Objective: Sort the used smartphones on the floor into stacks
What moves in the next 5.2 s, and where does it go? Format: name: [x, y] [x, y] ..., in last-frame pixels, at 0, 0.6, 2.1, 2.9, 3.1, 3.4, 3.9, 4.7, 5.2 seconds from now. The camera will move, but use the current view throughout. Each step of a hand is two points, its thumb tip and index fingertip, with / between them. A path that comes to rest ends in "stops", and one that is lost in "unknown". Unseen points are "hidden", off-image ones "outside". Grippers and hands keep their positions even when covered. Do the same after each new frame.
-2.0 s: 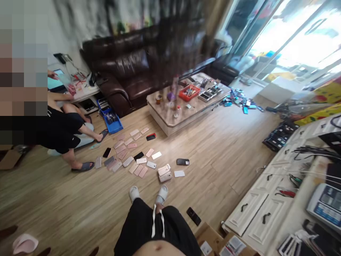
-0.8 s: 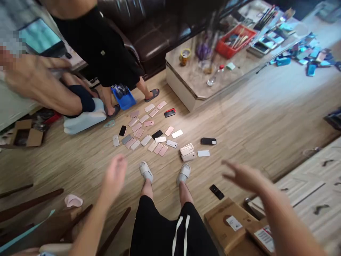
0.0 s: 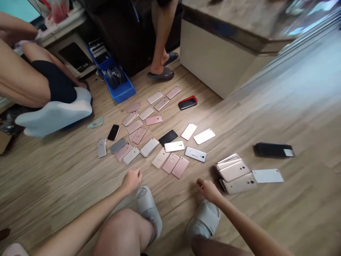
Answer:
rose-pink smartphone with small red screen sticker: [170, 163] [170, 163] [181, 172] stops
rose-pink smartphone with white screen label: [180, 167] [180, 167] [191, 174] stops
gold smartphone with white screen label: [160, 159] [160, 159] [160, 159] [168, 166] [169, 166] [170, 166] [170, 165] [163, 163] [157, 162]
white smartphone with two screen stickers: [174, 146] [174, 146] [174, 146] [174, 147] [181, 150] [194, 174] [196, 180] [201, 176] [202, 177]
left hand: [141, 173]/[142, 176] [163, 176]/[166, 173] [180, 186]/[184, 176] [165, 174]/[166, 169] [166, 173]/[165, 165] [169, 170]/[165, 160] [170, 173]/[165, 160] [161, 168]/[161, 162] [176, 175]/[172, 164]
right hand: [202, 187]/[198, 186] [181, 181]/[175, 175] [193, 177]/[192, 172] [177, 152]/[175, 143] [182, 156]/[183, 149] [195, 178]/[191, 174] [201, 174]/[200, 175] [192, 182]/[192, 165] [191, 179]/[189, 163]

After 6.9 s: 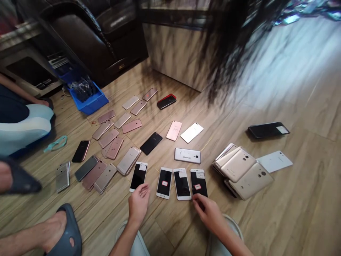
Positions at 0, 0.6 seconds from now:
left hand: [150, 189]/[149, 185] [152, 192]/[150, 201]
right hand: [194, 200]/[192, 204] [176, 183]/[167, 177]

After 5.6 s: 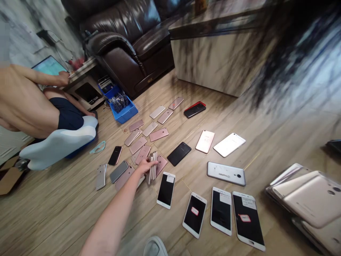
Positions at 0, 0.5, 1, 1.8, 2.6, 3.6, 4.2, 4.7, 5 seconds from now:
stack of gold and pink smartphones: [153, 167] [157, 167] [155, 168] [169, 191] [179, 226] [171, 221] [182, 223] [191, 226] [193, 229]
rose-gold smartphone: [160, 165] hidden hidden hidden [199, 208] [205, 147] [200, 147] stops
left hand: [159, 162]/[154, 161] [160, 172]/[154, 161] [161, 171]/[153, 165] [176, 183]/[170, 180] [182, 210]/[180, 209] [172, 202]/[173, 204] [184, 206]/[183, 207] [192, 212]/[187, 208] [193, 219]/[187, 209]

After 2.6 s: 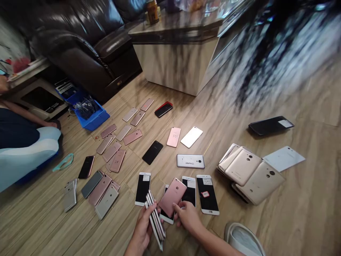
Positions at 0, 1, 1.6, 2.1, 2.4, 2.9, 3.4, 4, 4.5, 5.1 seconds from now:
stack of gold and pink smartphones: [155, 219] [148, 217] [157, 215] [166, 215] [168, 217] [160, 222] [160, 221] [169, 214] [165, 210] [166, 211]
rose-gold smartphone: [173, 197] [172, 142] stops
pale pink-gold smartphone: hidden hidden hidden [169, 211] [171, 214] [172, 192] [182, 165] [192, 139] stops
left hand: [156, 203]/[157, 203] [147, 199]/[149, 200] [156, 199]/[157, 201] [163, 203]/[161, 200] [166, 208]/[162, 202] [159, 205]/[160, 199] [157, 206]/[159, 198] [159, 199]/[163, 196] [163, 205]/[162, 199] [164, 210]/[163, 201]
right hand: [173, 203]/[176, 209] [172, 151]/[172, 155] [160, 210]/[159, 202] [165, 219]/[161, 206] [169, 221]/[163, 212] [176, 191]/[175, 186] unknown

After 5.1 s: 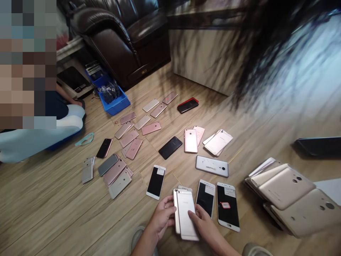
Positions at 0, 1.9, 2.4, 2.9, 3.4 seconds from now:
pale champagne smartphone: [188, 215] [190, 179] stops
small stack of silver-gold smartphones: [120, 183] [120, 184] [124, 180] [129, 186] [171, 205]
left hand: [179, 209]/[176, 199] [123, 193]/[122, 180] [130, 187]/[123, 179] [139, 187]/[132, 185] [165, 201]/[181, 197]

